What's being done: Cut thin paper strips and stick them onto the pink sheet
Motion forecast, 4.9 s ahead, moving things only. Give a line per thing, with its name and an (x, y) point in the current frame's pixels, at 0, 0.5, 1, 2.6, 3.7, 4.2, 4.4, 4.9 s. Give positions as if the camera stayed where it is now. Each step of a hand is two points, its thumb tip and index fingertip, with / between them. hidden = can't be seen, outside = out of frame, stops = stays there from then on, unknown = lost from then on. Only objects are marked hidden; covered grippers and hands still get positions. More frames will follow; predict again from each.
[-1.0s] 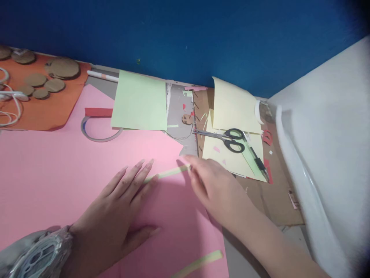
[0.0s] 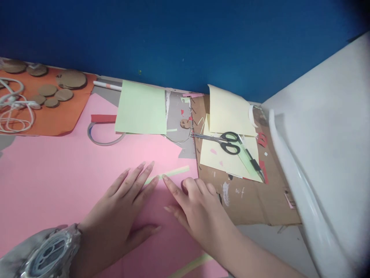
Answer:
pink sheet with pale strips: (173, 219) (173, 219) (173, 219) (132, 246) (140, 241) (144, 247) (141, 241) (145, 223)
black-handled scissors: (219, 140) (219, 140) (219, 140) (220, 140) (181, 187) (203, 191) (205, 187) (188, 186)
left hand: (156, 221)/(160, 179) (153, 224)/(153, 182) (134, 237)/(132, 187) (129, 179)/(124, 178) (153, 256)/(165, 209) (145, 199)/(140, 190) (146, 197)/(141, 195) (140, 186)/(142, 185)
right hand: (169, 202)/(164, 176) (170, 193)/(173, 167) (182, 194)/(183, 169) (234, 147)/(227, 141) (174, 219)/(185, 197) (187, 227)/(196, 197) (185, 214)/(195, 192) (201, 195)/(196, 180)

